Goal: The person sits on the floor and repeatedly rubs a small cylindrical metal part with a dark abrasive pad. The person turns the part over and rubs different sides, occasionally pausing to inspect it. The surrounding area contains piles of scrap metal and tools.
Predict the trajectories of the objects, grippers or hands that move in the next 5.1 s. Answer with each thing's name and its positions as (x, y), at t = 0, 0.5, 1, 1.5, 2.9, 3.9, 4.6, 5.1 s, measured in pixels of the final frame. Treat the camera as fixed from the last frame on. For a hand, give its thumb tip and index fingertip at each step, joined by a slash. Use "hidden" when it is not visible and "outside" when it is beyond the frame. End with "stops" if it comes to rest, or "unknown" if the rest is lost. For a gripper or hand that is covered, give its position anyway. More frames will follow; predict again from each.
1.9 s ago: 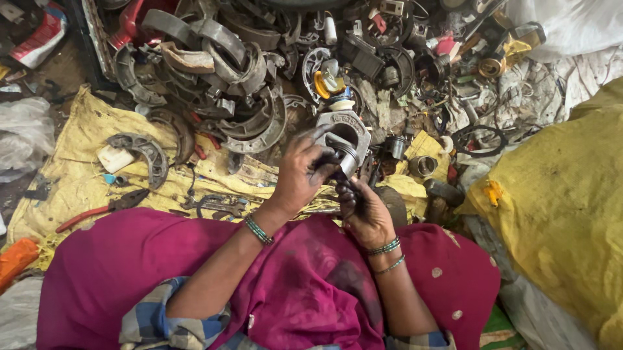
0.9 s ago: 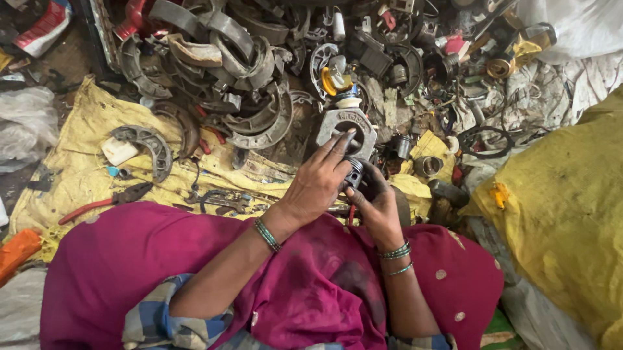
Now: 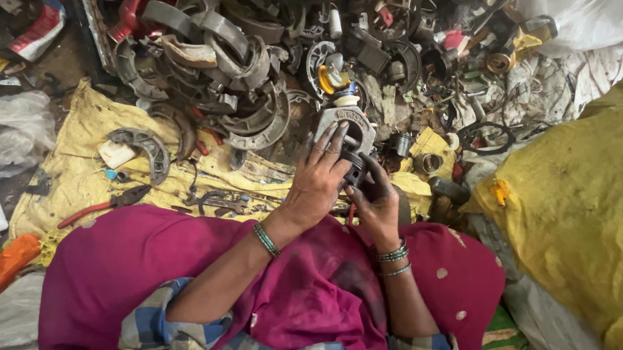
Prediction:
small grooved metal piston: (353, 169) (365, 168) (359, 177) (368, 176) (365, 174) (358, 178) (376, 181) (363, 183)
left hand: (340, 171)/(346, 164) (341, 178)/(356, 153) (347, 186)/(356, 162) (339, 162)/(338, 143) (339, 163)/(334, 143) (336, 163)/(329, 141) stops
right hand: (345, 189)/(364, 157) (374, 172)/(370, 153) (379, 175)/(361, 172) (372, 178)/(373, 168) (349, 178)/(379, 153) (349, 182)/(374, 157) (356, 185)/(395, 161) (349, 185)/(380, 157)

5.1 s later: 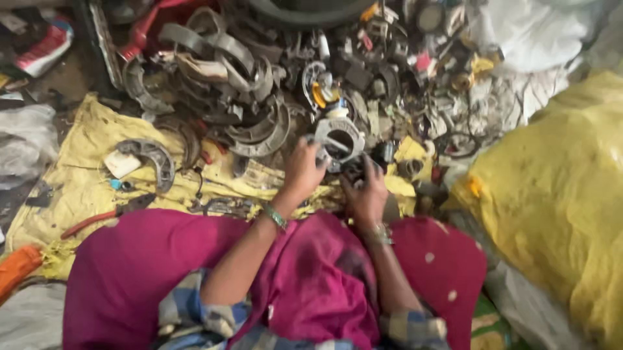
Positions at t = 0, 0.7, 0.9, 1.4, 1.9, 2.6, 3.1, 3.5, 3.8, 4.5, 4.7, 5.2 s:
small grooved metal piston: (356, 170) (360, 167) (371, 165) (403, 162) (384, 160) (361, 157) (358, 170) (358, 171) (358, 173) (342, 178) stops
left hand: (328, 158)/(323, 141) (353, 183)/(337, 178) (356, 183)/(344, 184) (359, 185)/(349, 187) (339, 147)/(331, 142) (360, 174)/(362, 134) (364, 185)/(361, 148) (359, 186)/(362, 151) (361, 183)/(360, 152) (342, 160)/(333, 154) (345, 159)/(335, 156) (351, 191)/(344, 153)
right hand: (344, 174)/(368, 148) (360, 167)/(361, 154) (364, 163)/(364, 156) (415, 156)/(402, 154) (405, 153)/(385, 149) (382, 160)/(359, 153) (378, 162)/(358, 158) (377, 167)/(361, 158) (376, 165)/(357, 162) (356, 161)/(337, 167) stops

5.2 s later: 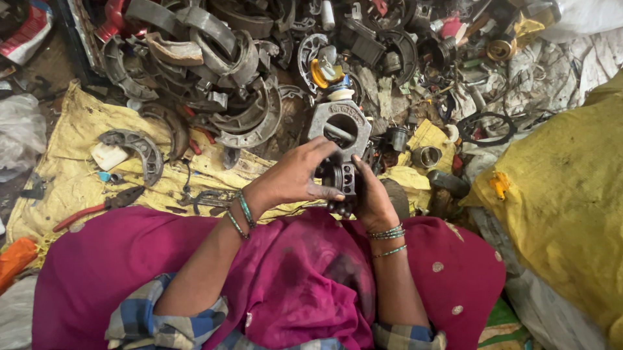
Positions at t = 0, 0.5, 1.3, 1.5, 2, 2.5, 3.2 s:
small grooved metal piston: (342, 178) (343, 180) (342, 167) (342, 169) (345, 173) (348, 172) (340, 158)
left hand: (342, 200)/(338, 153) (337, 203)/(348, 164) (339, 188)/(338, 135) (338, 198)/(339, 139) (347, 194)/(344, 157) (344, 196)/(352, 163) (343, 169)/(343, 140)
right hand: (359, 158)/(341, 161) (360, 159)/(344, 163) (364, 174)/(348, 153) (367, 170)/(350, 163) (371, 161)/(351, 159) (372, 155)/(350, 157) (366, 161)/(348, 151)

